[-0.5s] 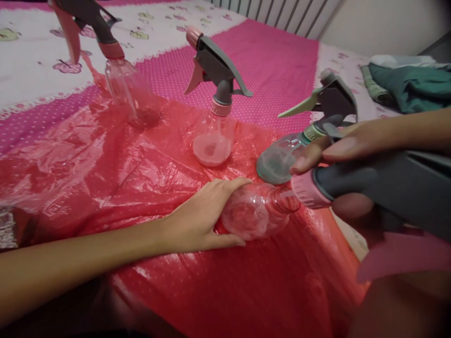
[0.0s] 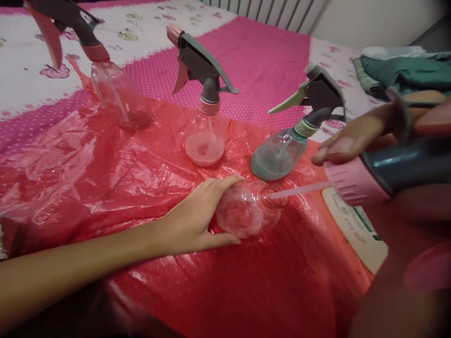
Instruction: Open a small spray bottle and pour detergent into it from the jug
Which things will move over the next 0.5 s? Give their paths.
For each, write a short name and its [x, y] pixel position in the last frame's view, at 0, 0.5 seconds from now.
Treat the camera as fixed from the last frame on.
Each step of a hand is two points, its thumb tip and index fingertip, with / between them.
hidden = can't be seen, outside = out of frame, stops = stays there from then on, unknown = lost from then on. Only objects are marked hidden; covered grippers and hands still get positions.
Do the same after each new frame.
left hand: [246, 247]/[246, 180] [261, 241]/[263, 174]

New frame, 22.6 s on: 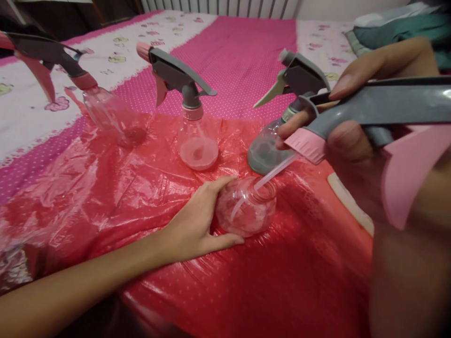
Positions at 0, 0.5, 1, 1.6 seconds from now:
gray and pink spray head with dip tube: [373, 108] [351, 125] hidden [359, 119]
right hand: [325, 141]/[326, 91] [286, 153]/[307, 118] [331, 140]/[373, 81] [288, 159]/[277, 97]

